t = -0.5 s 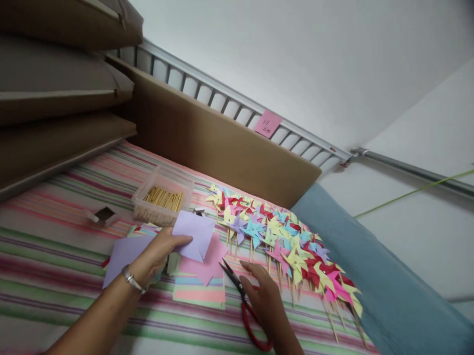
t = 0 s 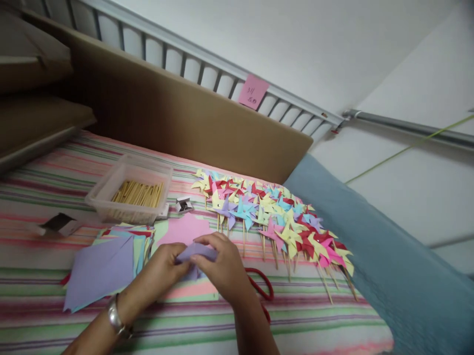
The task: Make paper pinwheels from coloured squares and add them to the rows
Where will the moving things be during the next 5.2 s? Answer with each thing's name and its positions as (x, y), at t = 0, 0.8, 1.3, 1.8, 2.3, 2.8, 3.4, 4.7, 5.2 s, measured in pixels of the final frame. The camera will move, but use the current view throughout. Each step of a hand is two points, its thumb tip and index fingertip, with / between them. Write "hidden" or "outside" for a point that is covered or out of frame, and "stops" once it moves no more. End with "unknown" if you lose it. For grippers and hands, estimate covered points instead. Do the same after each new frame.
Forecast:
purple pinwheel paper: (196, 253) (183, 242) (172, 234) (181, 238) (183, 241) (184, 241) (185, 250) (181, 245) (168, 236)
left hand: (196, 261)/(196, 269) (181, 240)/(182, 237) (174, 233)/(173, 230) (181, 238)/(181, 238) (183, 240)/(183, 240) (186, 241)/(184, 236) (186, 250)/(182, 238) (184, 244)/(179, 246) (170, 234)/(163, 239)
right hand: (196, 254)/(195, 243) (196, 256)/(180, 257) (180, 259)/(172, 258) (180, 254)/(179, 258) (186, 248)/(187, 255) (188, 247)/(189, 253) (196, 245)/(201, 229) (191, 245)/(195, 229) (188, 253)/(178, 252)

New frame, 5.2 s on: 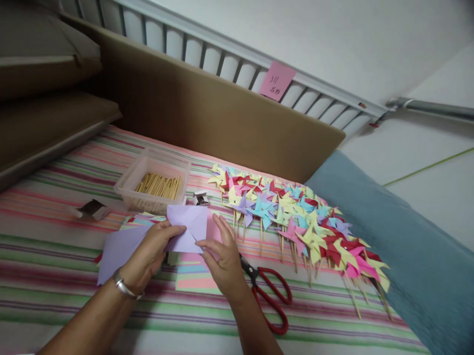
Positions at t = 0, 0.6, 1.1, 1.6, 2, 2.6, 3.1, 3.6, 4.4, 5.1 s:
purple pinwheel paper: (187, 229) (200, 240) (201, 241) (202, 242) (209, 261) (213, 259) (209, 242) (191, 231) (199, 241) (200, 243)
left hand: (189, 227)/(182, 231) (202, 242)/(200, 242) (203, 243)/(201, 244) (202, 243)/(201, 242) (208, 268)/(209, 271) (209, 260)/(208, 249) (211, 242)/(211, 240) (194, 230)/(190, 230) (201, 240)/(202, 238) (204, 242)/(201, 242)
right hand: (205, 247)/(196, 245) (203, 245)/(203, 247) (205, 244)/(204, 248) (211, 242)/(212, 234) (213, 261)/(209, 235) (215, 260)/(209, 238) (210, 239)/(216, 223) (215, 238)/(215, 225) (203, 244)/(201, 246) (205, 245)/(203, 247)

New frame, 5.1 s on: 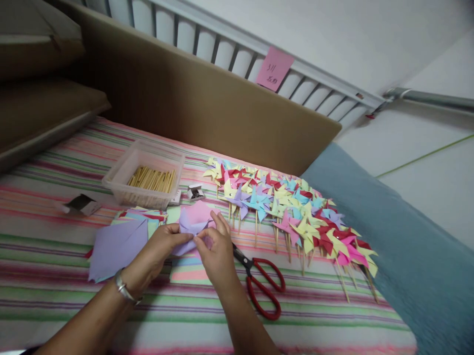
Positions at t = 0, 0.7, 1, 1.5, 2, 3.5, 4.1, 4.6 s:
purple pinwheel paper: (193, 236) (201, 255) (200, 257) (203, 238) (195, 235) (187, 232) (190, 235) (193, 237)
left hand: (197, 236)/(195, 235) (200, 256)/(197, 259) (197, 258)/(194, 257) (202, 235)/(202, 233) (197, 234)/(197, 233) (189, 231)/(189, 230) (193, 235)/(192, 235) (196, 237)/(194, 235)
right hand: (199, 238)/(197, 240) (204, 254)/(196, 238) (206, 256)/(196, 239) (205, 233)/(210, 219) (197, 233)/(202, 221) (194, 238)/(190, 239) (197, 237)/(195, 239) (200, 237)/(197, 240)

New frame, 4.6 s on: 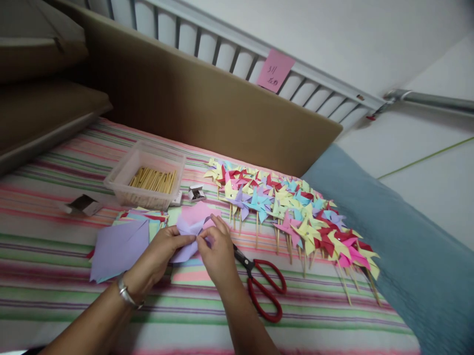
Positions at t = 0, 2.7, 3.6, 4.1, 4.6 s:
purple pinwheel paper: (194, 238) (161, 224) (172, 213) (178, 216) (178, 217)
left hand: (198, 238)/(196, 236) (160, 227)/(170, 217) (173, 213)/(172, 214) (180, 217)/(177, 217) (180, 217)/(178, 217)
right hand: (201, 238)/(198, 241) (187, 193)/(190, 191) (213, 245)/(204, 242) (212, 246)/(203, 242) (208, 245)/(205, 253)

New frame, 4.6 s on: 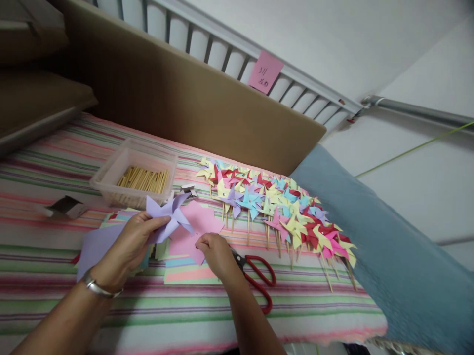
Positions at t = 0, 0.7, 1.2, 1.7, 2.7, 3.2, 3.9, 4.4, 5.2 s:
purple pinwheel paper: (171, 217) (173, 218) (173, 218) (174, 218) (192, 234) (192, 236) (193, 236) stops
small metal pin: (196, 246) (196, 239) (195, 240) (194, 239) (193, 235) (194, 236) (196, 237) stops
left hand: (173, 217)/(170, 218) (176, 219)/(173, 219) (176, 218)/(173, 218) (176, 219)/(172, 222) (195, 232)/(194, 227) (198, 233)/(198, 227) (198, 235)/(198, 230) (199, 236)/(199, 236) (201, 238)/(201, 235)
right hand: (201, 244)/(198, 252) (203, 237)/(196, 241) (202, 243)/(193, 241) (199, 238)/(194, 238) (198, 237)/(193, 239) (198, 237)/(194, 237) (198, 238)/(196, 239) (199, 237)/(199, 239) (201, 238)/(202, 235)

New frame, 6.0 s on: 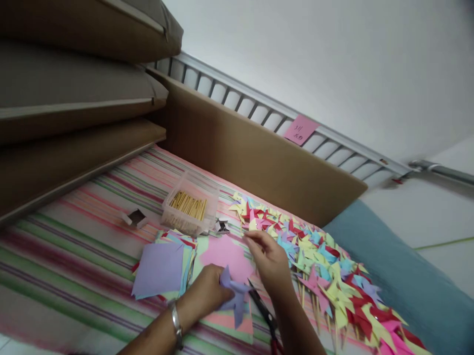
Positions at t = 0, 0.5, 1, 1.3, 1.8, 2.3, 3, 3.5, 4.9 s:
purple pinwheel paper: (236, 293) (232, 283) (228, 274) (226, 269) (245, 295) (243, 291) stops
wooden stick: hidden hidden hidden (253, 223) (254, 275) (247, 280) (244, 279) stops
right hand: (246, 238)/(243, 236) (186, 217)/(185, 218) (187, 200)/(186, 202) (250, 218)/(246, 212) (255, 278)/(248, 279) (247, 281)/(243, 281) (245, 280)/(242, 280) (245, 282)/(242, 281) (247, 287)/(241, 279)

